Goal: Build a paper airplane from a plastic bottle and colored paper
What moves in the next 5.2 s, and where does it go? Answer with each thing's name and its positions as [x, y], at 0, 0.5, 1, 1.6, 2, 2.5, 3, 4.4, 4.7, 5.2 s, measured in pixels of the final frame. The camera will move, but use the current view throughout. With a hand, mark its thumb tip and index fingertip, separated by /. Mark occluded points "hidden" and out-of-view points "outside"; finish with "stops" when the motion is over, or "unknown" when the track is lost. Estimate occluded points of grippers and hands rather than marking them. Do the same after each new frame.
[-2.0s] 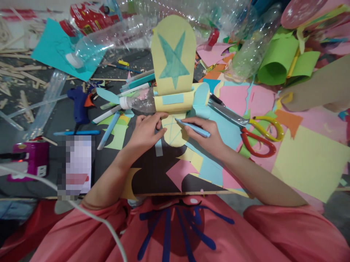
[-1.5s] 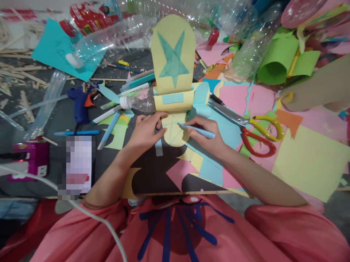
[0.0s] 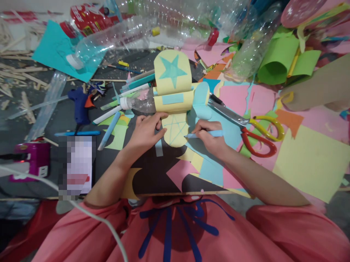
light blue marker: [204, 135] [206, 135] [206, 136] [184, 133] [183, 132] [187, 133] [194, 134] [206, 134] [206, 133] [196, 124]
right hand: [199, 133]/[200, 138] [201, 135]/[204, 141] [201, 135]/[203, 142] [177, 136]/[170, 131] [176, 135]/[169, 130] [179, 135]/[172, 132] [185, 135]/[182, 138] [199, 133]/[203, 139] [200, 132]/[203, 139] [188, 121]/[187, 123]

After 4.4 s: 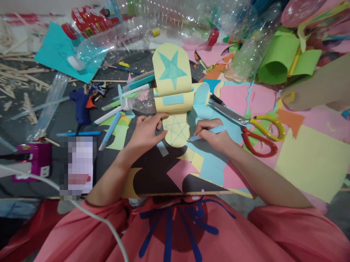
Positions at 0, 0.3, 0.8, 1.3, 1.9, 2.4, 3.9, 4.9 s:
light blue marker: [206, 134] [207, 133] [196, 124] [195, 122] [194, 124] stops
right hand: [199, 133]/[203, 139] [200, 132]/[203, 139] [188, 121]/[187, 123] [185, 121]/[185, 120] [183, 124]/[183, 124] stops

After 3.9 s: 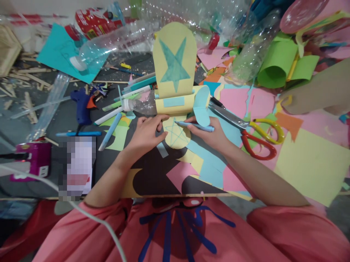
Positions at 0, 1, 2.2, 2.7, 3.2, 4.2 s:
light blue marker: [195, 126] [195, 127] [196, 127] [196, 127] [198, 127] [186, 133]
right hand: [184, 126]/[184, 125] [185, 128]/[184, 128] [187, 127]/[185, 127] [187, 126]/[186, 128] [188, 126]/[188, 128] [178, 135]/[174, 133]

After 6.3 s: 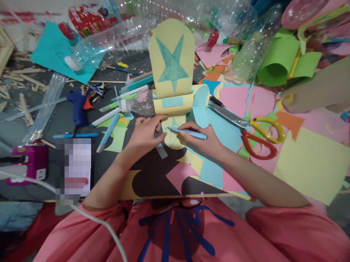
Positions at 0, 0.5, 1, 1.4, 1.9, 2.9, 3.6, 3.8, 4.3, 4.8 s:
right hand: [180, 134]/[177, 134] [180, 134]/[178, 135] [181, 134]/[179, 135] [181, 133]/[179, 134] [181, 134]/[180, 137] [182, 133]/[181, 135] [183, 133]/[182, 134] [183, 134]/[183, 135] [184, 128]/[185, 130] [183, 130]/[183, 132]

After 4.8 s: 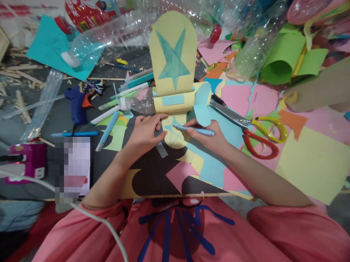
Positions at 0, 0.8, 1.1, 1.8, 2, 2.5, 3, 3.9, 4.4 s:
light blue marker: [194, 130] [195, 129] [195, 132] [195, 136] [194, 136] [193, 141] [195, 139] [194, 142] [196, 136]
right hand: [184, 129]/[183, 131] [184, 127]/[185, 130] [184, 132]/[184, 134] [183, 137]/[180, 137] [181, 137]/[181, 138] [181, 142]/[182, 145] [183, 140]/[182, 143] [180, 143]/[183, 148] [183, 135]/[184, 140]

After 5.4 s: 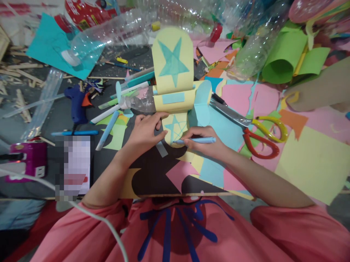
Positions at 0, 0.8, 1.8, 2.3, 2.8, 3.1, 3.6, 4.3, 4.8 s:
light blue marker: [195, 140] [196, 136] [197, 135] [196, 138] [199, 134] [197, 135] [198, 137] [199, 136] [200, 134]
right hand: [182, 141]/[185, 145] [184, 136]/[185, 142] [183, 134]/[186, 141] [184, 137]/[187, 143] [186, 132]/[189, 139] [184, 134]/[188, 141] [185, 137]/[188, 142] [186, 135]/[189, 141] [188, 133]/[190, 139]

